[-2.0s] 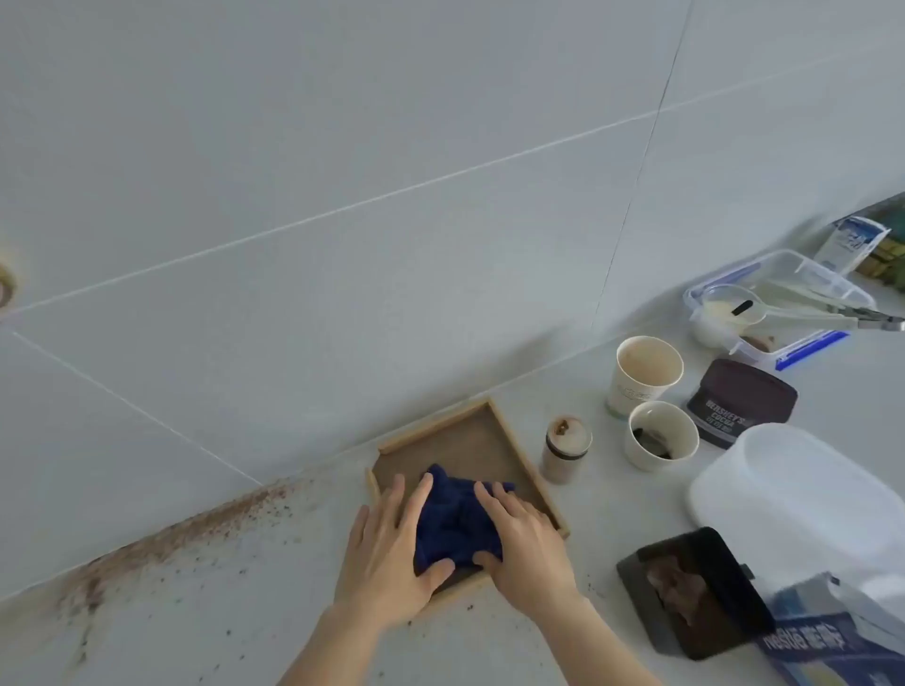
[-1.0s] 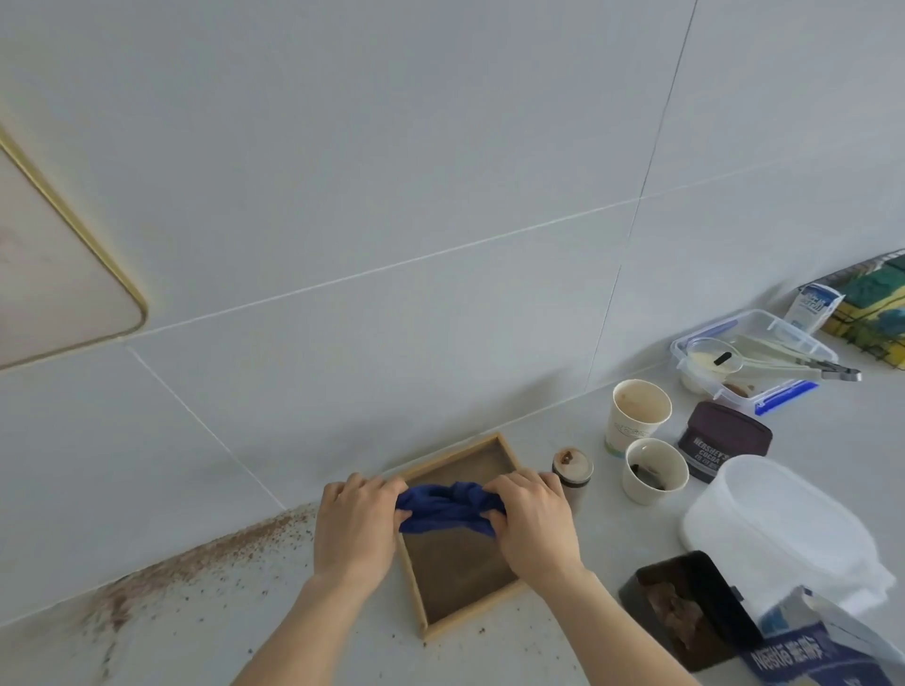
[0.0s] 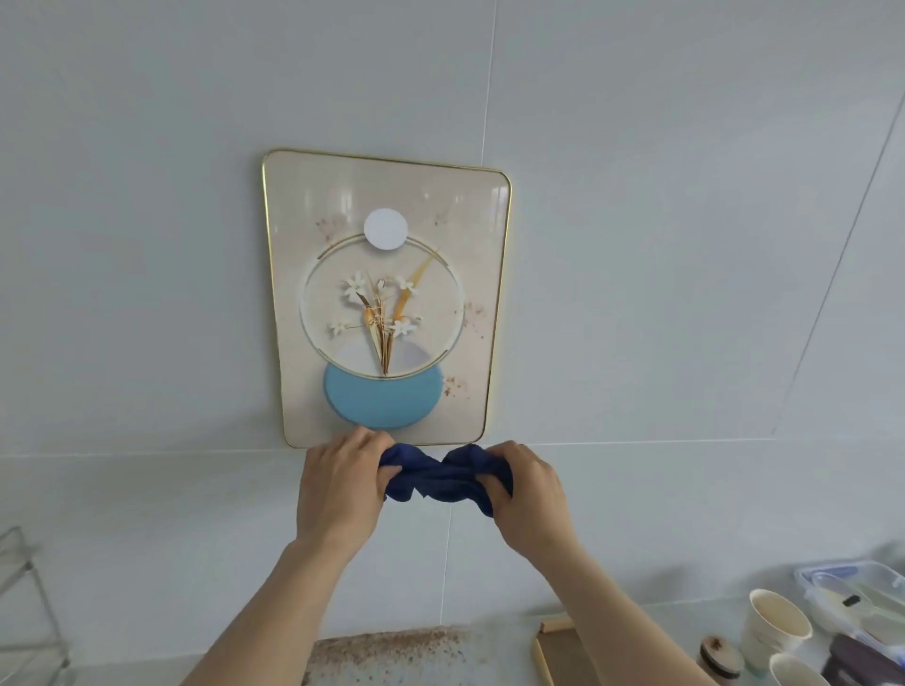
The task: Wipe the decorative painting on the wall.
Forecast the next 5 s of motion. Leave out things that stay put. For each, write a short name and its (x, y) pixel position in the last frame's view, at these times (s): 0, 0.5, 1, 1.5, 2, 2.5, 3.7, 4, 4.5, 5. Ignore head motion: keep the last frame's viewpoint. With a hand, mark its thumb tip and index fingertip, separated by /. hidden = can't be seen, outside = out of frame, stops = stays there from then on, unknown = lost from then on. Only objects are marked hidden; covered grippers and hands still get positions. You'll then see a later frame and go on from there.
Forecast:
dark blue rag: (444, 475) (445, 419) (454, 386) (440, 403) (445, 383) (448, 409) (474, 316) (468, 378) (474, 341) (437, 261)
left hand: (384, 468)/(382, 467) (428, 422)/(417, 418) (406, 361)/(408, 319) (403, 343)/(404, 303) (402, 344)/(403, 302) (403, 346)/(403, 302) (412, 350)/(402, 301) (412, 351)/(401, 301) (418, 335)/(403, 284) (416, 314)/(386, 246)
right hand: (493, 472)/(484, 464) (461, 392)/(443, 393) (463, 411)/(451, 362) (415, 434)/(428, 386) (456, 388)/(436, 373) (467, 417)/(447, 402) (487, 285)/(474, 270) (488, 356)/(471, 344) (472, 306)/(464, 291) (436, 210)/(426, 199)

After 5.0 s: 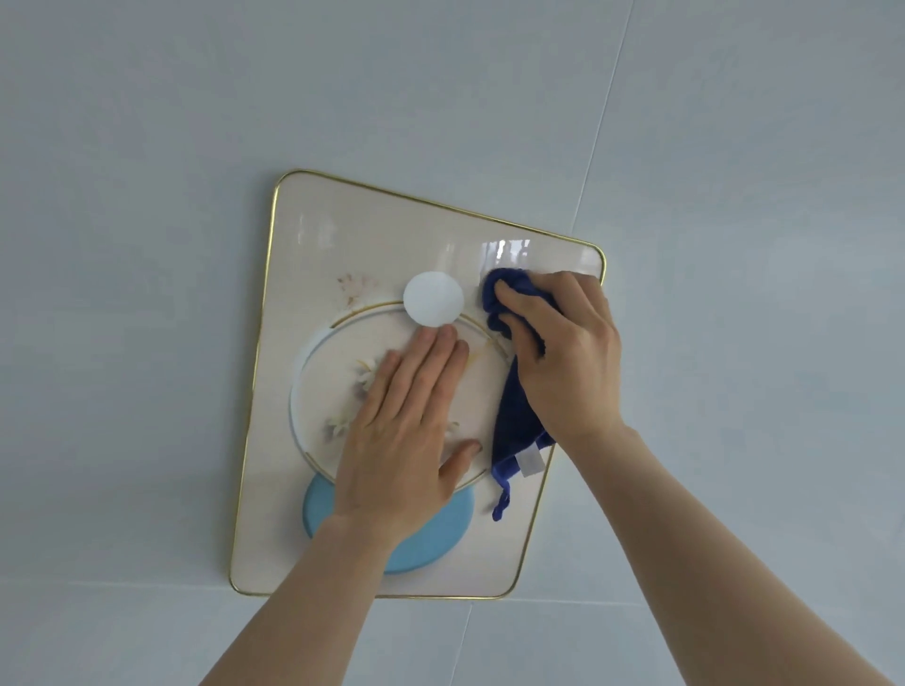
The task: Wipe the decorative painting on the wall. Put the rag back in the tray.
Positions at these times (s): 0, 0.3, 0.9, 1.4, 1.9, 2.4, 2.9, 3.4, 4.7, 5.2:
dark blue rag: (515, 371) (505, 368) (532, 376) (540, 423) (378, 369) (363, 390) (348, 367) (382, 370) (454, 616) outside
left hand: (470, 433)/(448, 340) (467, 433)/(448, 341) (468, 435)/(449, 340) (458, 421)/(432, 324) (346, 410)/(258, 282) (347, 411)/(257, 285) (349, 411)/(256, 283) (348, 414)/(255, 282) (372, 456)/(371, 396) (558, 619)/(557, 608)
right hand: (525, 305)/(513, 288) (526, 310)/(519, 293) (549, 316)/(543, 297) (527, 369)/(520, 349) (383, 303)/(378, 278) (362, 332)/(338, 315) (343, 290)/(325, 274) (392, 296)/(384, 280) (441, 512)/(438, 499) (592, 615)/(595, 614)

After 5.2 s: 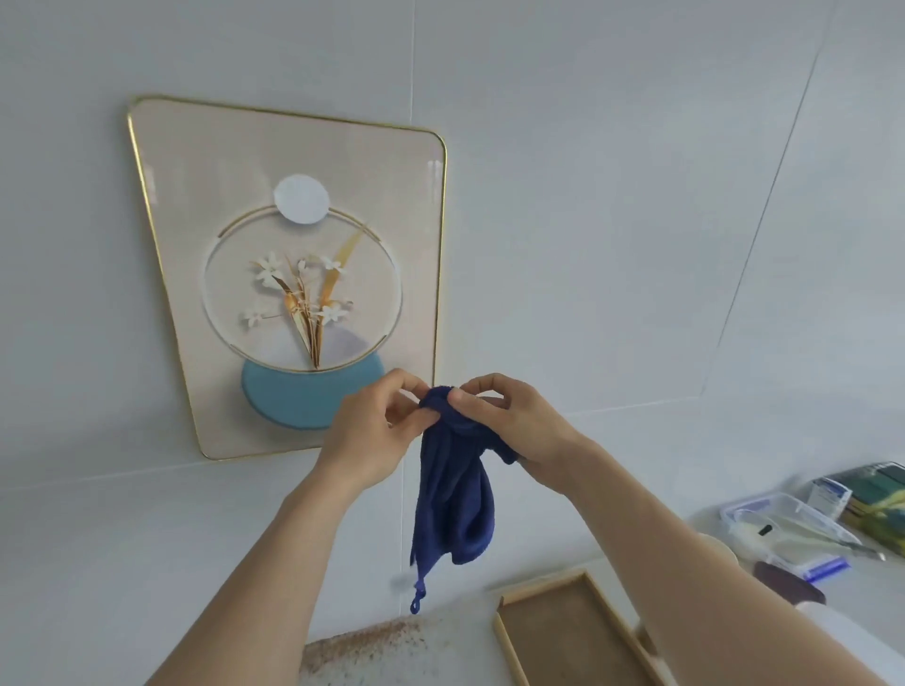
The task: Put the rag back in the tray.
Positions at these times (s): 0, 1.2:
dark blue rag: (452, 474) (597, 621)
left hand: (434, 411)/(430, 403) (581, 604)/(577, 601)
right hand: (449, 399)/(460, 404) (624, 617)/(605, 607)

